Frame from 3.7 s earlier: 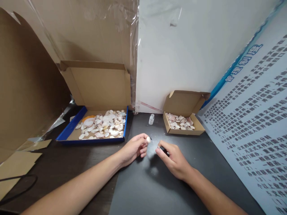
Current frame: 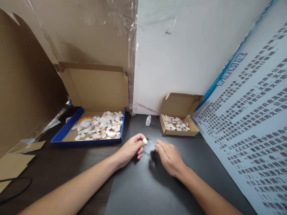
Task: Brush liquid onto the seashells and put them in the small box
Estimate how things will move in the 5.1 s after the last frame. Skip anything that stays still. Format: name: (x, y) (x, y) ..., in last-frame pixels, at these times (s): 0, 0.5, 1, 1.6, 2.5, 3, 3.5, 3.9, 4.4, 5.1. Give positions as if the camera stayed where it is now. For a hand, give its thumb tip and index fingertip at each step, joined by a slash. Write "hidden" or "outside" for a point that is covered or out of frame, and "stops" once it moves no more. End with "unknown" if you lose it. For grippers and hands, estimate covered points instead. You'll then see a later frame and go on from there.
black-capped applicator brush: (156, 146) (153, 145) (152, 149) (150, 150) (149, 154) (149, 155) (149, 155) (148, 154) (149, 153) (158, 140)
left hand: (147, 143)/(145, 143) (144, 141)/(143, 141) (143, 140)/(142, 140) (143, 139)/(141, 139) (142, 139)/(139, 140) (142, 139)/(139, 140) (142, 141)/(139, 141) (143, 141)/(140, 141) (142, 141)/(140, 142) (143, 131)/(144, 129)
right hand: (155, 145)/(159, 155) (150, 148)/(149, 146) (149, 151)/(151, 150) (148, 152)/(147, 154) (148, 155)/(143, 154) (148, 156)/(141, 154) (149, 157)/(142, 155) (149, 156)/(142, 155) (150, 155)/(142, 152) (155, 141)/(151, 138)

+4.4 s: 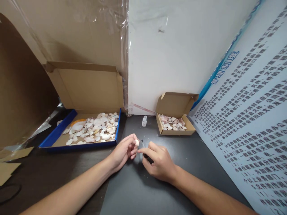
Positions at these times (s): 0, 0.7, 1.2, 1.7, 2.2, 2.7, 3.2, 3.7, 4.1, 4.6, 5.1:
black-capped applicator brush: (145, 155) (154, 141) (156, 137) (161, 131) (162, 130) (163, 129) (161, 130) (159, 135) (160, 133) (161, 130) (163, 131)
small clear bottle: (144, 121) (144, 121) (145, 119) (147, 130) (150, 133) (151, 133) (153, 135) (152, 138) (151, 133) (152, 133) (153, 134)
left hand: (138, 143)/(135, 143) (138, 132)/(139, 130) (148, 122)/(146, 121) (150, 131)/(146, 129) (152, 134)/(148, 132) (155, 135)/(149, 133) (157, 139)/(152, 135) (157, 140)/(153, 135) (156, 135)/(149, 133) (156, 135)/(149, 134) (157, 137)/(150, 134)
right hand: (145, 157)/(138, 155) (150, 142)/(147, 139) (152, 138)/(155, 136) (160, 132)/(159, 128) (160, 130)/(158, 127) (161, 131)/(158, 127) (158, 133)/(154, 128) (156, 135)/(153, 133) (156, 133)/(156, 132) (162, 128)/(160, 129) (159, 131)/(157, 130)

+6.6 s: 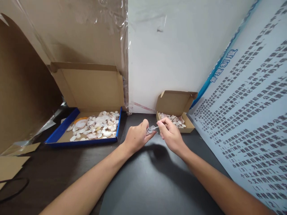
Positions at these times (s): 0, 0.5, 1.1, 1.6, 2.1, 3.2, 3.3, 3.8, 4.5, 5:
left hand: (155, 132)/(147, 129) (155, 132)/(148, 130) (156, 133)/(149, 131) (157, 134)/(151, 132) (157, 134)/(151, 132) (158, 135)/(152, 133) (157, 135)/(151, 133) (159, 134)/(151, 132) (155, 131)/(149, 130) (152, 129)/(147, 128)
right hand: (159, 121)/(159, 126) (159, 123)/(159, 123) (159, 122)/(158, 122) (161, 121)/(161, 122) (162, 120)/(161, 121) (163, 120)/(159, 119) (162, 120)/(159, 119) (163, 122)/(160, 119) (161, 128)/(159, 125) (164, 126)/(162, 123)

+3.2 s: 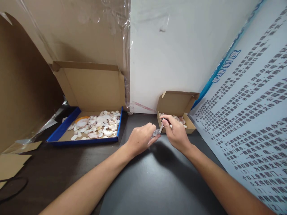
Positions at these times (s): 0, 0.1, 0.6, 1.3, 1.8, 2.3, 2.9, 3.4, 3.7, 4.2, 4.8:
small white seashell: hidden hidden hidden hidden hidden (134, 140) (135, 137) (136, 135) (140, 135) (138, 138) (133, 139)
black-capped applicator brush: (163, 122) (163, 123) (163, 123) (161, 126) (164, 123) (163, 124) (163, 125) (157, 132) stops
small clear bottle: (156, 133) (156, 133) (156, 132) (152, 129) (148, 126) (143, 120) stops
left hand: (158, 135)/(152, 133) (158, 135)/(152, 133) (159, 135)/(152, 133) (156, 132)/(149, 130) (152, 129)/(147, 128) (145, 122)/(145, 120) (142, 127)/(139, 119) (140, 134)/(138, 134) (141, 133)/(140, 132) (140, 137)/(137, 137) (107, 123)/(108, 124)
right hand: (164, 120)/(160, 119) (163, 120)/(159, 120) (164, 122)/(161, 119) (162, 128)/(160, 125) (165, 126)/(163, 123) (164, 127)/(160, 123) (163, 128)/(159, 125) (157, 132)/(154, 130) (156, 136)/(154, 134) (156, 133)/(154, 132) (158, 128)/(155, 131)

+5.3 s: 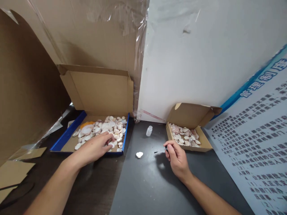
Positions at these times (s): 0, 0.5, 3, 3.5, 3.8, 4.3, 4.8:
round white seashell: hidden hidden hidden (81, 134) (82, 132) (106, 132) (124, 145)
left hand: (112, 144)/(113, 144) (109, 140)/(109, 141) (81, 132)/(84, 132) (82, 139)/(87, 131) (81, 135)/(85, 127) (105, 133)/(105, 130) (125, 147)/(126, 140)

